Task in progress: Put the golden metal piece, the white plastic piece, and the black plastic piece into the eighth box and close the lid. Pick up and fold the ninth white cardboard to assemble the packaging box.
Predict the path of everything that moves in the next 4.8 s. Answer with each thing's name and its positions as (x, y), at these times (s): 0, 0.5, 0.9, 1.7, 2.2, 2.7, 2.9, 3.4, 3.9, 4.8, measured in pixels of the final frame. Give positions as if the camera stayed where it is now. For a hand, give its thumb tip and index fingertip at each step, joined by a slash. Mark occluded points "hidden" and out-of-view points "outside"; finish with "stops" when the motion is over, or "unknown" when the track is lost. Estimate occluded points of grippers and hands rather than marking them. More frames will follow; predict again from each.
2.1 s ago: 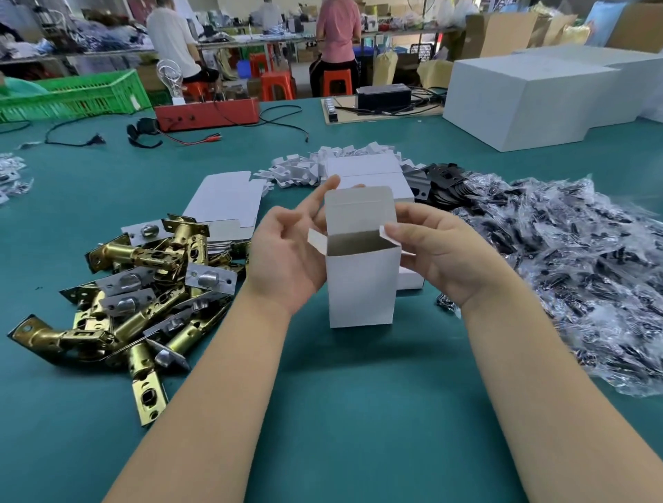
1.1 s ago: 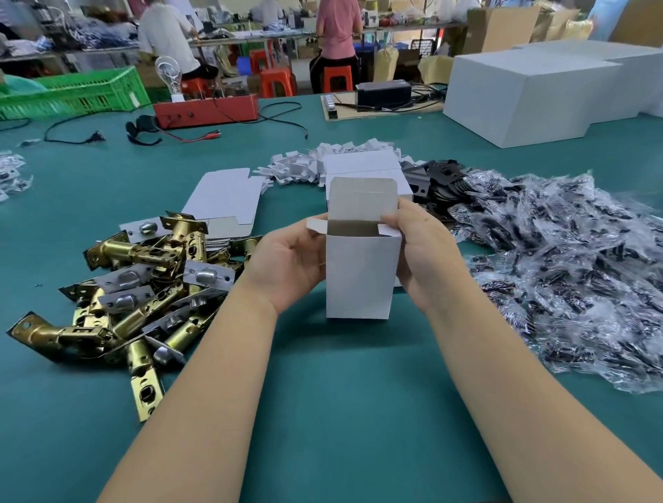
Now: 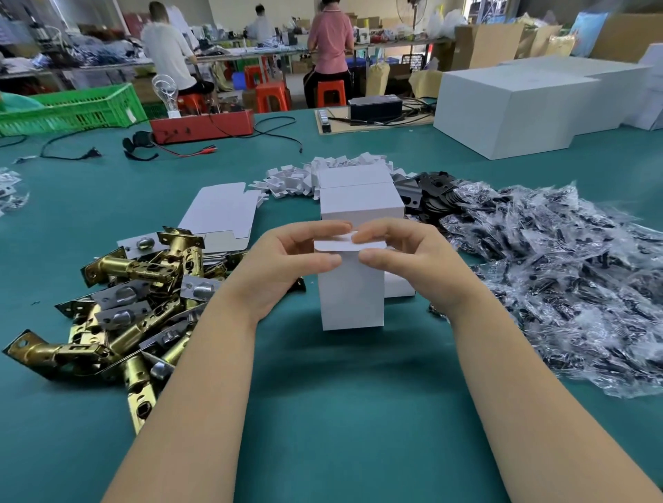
white cardboard box: (351, 285) (353, 280) (353, 284) (352, 284) (349, 276) (344, 244) (367, 250) (374, 256) (368, 256) (368, 259)
left hand: (337, 261)/(350, 229) (334, 230)/(347, 217) (334, 242)/(346, 226) (337, 261)/(342, 239) (330, 241)/(334, 227) (303, 237)/(312, 234) (325, 247)/(330, 252) (337, 257)/(334, 258) (338, 261)/(331, 260) (238, 225)/(242, 215)
right hand: (357, 258)/(352, 243) (362, 234)/(345, 223) (360, 243)/(350, 230) (351, 254)/(352, 236) (341, 252)/(357, 217) (381, 243)/(379, 237) (398, 233)/(398, 243) (410, 236)/(413, 253) (401, 242)/(384, 238) (405, 236)/(388, 239)

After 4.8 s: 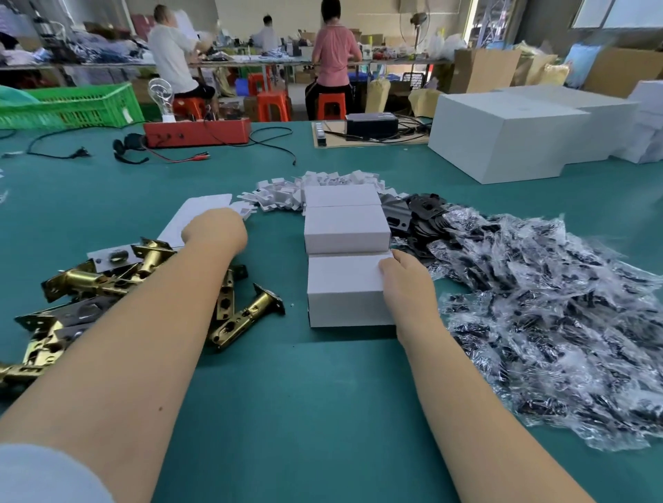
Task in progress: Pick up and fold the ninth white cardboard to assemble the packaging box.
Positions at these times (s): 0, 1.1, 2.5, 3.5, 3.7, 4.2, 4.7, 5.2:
white cardboard box: (349, 282) (353, 317) stops
white cardboard box: (195, 216) (292, 292) (315, 343) (339, 272) (326, 292) (337, 329) (344, 342) (352, 356)
right hand: (388, 261)/(370, 263) (324, 281)/(321, 236) (330, 248)/(359, 273) (352, 248)/(361, 195) (320, 286)/(351, 198) (320, 270)/(332, 226) (313, 277)/(332, 267) (314, 285)/(334, 234)

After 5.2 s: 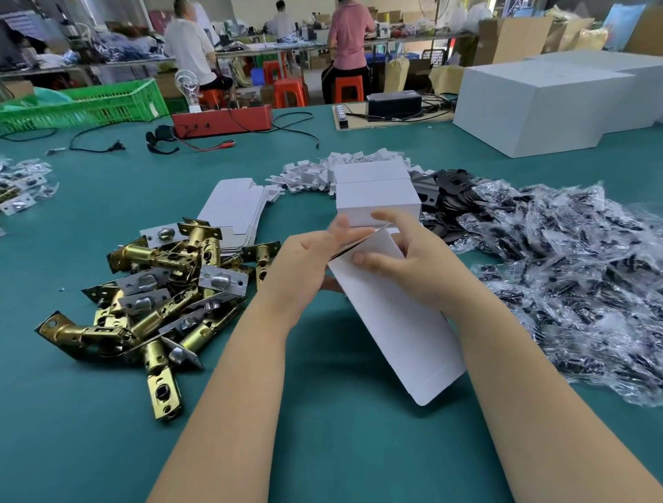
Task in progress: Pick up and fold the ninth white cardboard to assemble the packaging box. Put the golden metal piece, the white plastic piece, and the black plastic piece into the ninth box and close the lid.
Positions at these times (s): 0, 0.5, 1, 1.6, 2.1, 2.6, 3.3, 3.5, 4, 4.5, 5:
white cardboard box: (394, 311) (391, 312) (399, 311) (374, 233) (384, 199) (389, 262) (392, 226) (390, 236) (383, 235) (373, 229) (372, 276)
left hand: (352, 219)/(378, 229) (352, 238)/(369, 226) (353, 241)/(383, 222) (310, 212)/(321, 189) (292, 194)/(334, 210) (391, 293)/(380, 214) (384, 288)/(352, 167) (369, 286)/(359, 176) (383, 275)/(344, 175) (386, 263)/(328, 172) (358, 229)/(338, 215)
right hand: (352, 252)/(368, 205) (345, 271)/(358, 213) (361, 251)/(358, 218) (398, 204)/(375, 192) (418, 191)/(416, 170) (417, 183)/(381, 194) (476, 168)/(387, 175) (433, 192)/(405, 182) (385, 214)/(367, 208) (413, 250)/(369, 197) (404, 212)/(386, 215)

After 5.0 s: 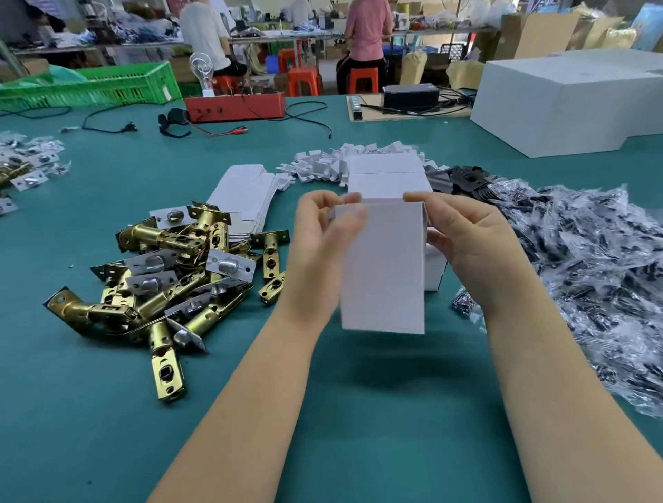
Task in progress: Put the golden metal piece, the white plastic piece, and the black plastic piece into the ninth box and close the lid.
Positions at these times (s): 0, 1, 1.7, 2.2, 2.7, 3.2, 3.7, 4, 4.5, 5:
white cardboard box: (382, 267) (384, 275) (386, 266) (362, 294) (337, 278) (346, 279) (371, 271) (372, 274) (375, 262) (378, 257)
golden metal door latch: (273, 287) (323, 271) (313, 259) (283, 195) (315, 208) hidden hidden hidden hidden hidden
left hand: (372, 216)/(352, 202) (308, 275)/(299, 249) (329, 235)/(293, 191) (243, 180)/(251, 161) (298, 183)/(305, 160) (330, 229)/(342, 222) (338, 231)/(360, 225) (351, 228)/(369, 230) (354, 223)/(371, 230) (357, 219)/(371, 228)
right hand: (419, 203)/(400, 205) (377, 260)/(393, 203) (384, 237)/(400, 198) (357, 273)/(364, 222) (327, 265)/(355, 194) (341, 266)/(350, 223) (475, 181)/(436, 203) (468, 185)/(456, 181) (412, 161)/(411, 155) (412, 155)/(412, 158)

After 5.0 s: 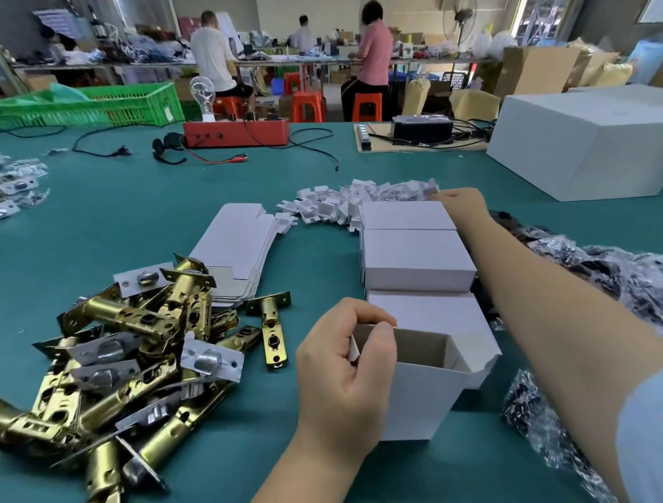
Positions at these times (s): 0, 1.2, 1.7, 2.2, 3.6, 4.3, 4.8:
white cardboard box: (414, 384) (410, 404) stops
black strike plate: hidden hidden hidden (489, 302) (489, 315) (517, 303) (544, 286)
left hand: (384, 324)/(401, 332) (376, 331)/(404, 335) (381, 341)/(405, 331) (372, 338)/(407, 342) (377, 336)/(405, 341) stops
right hand: (432, 201)/(431, 202) (446, 295)/(462, 323) (434, 319)/(444, 362) (494, 319)/(484, 296) (491, 304)/(484, 324) (513, 292)/(506, 293) (535, 286)/(522, 301)

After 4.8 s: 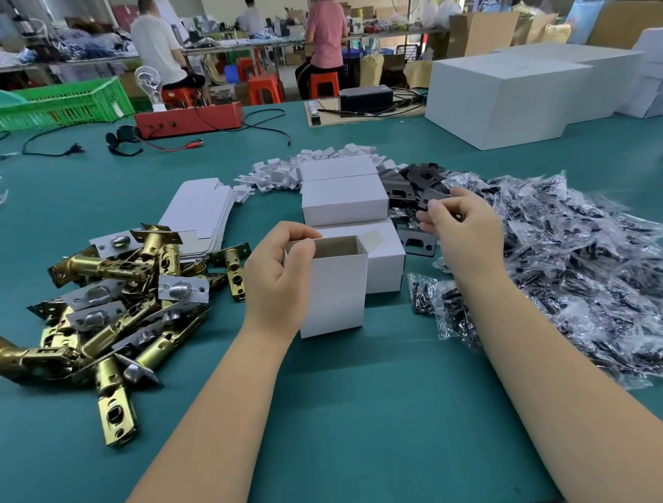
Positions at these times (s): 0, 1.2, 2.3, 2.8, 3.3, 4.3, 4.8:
black strike plate: (435, 200) (426, 238) hidden hidden hidden hidden hidden
small clear bag of black parts: (422, 295) (422, 295) hidden (425, 292) (427, 261) (412, 192) (350, 247)
left hand: (305, 243)/(323, 242) (304, 243)/(322, 242) (293, 225)/(327, 237) (304, 236)/(326, 234) (306, 237)/(326, 235) (296, 242)/(326, 238) (302, 245)/(328, 236)
right hand: (430, 202)/(421, 214) (429, 234)/(423, 222) (311, 260)/(312, 261) (427, 301)/(434, 284) (431, 231)/(420, 235) (409, 192)/(427, 159) (361, 241)/(332, 240)

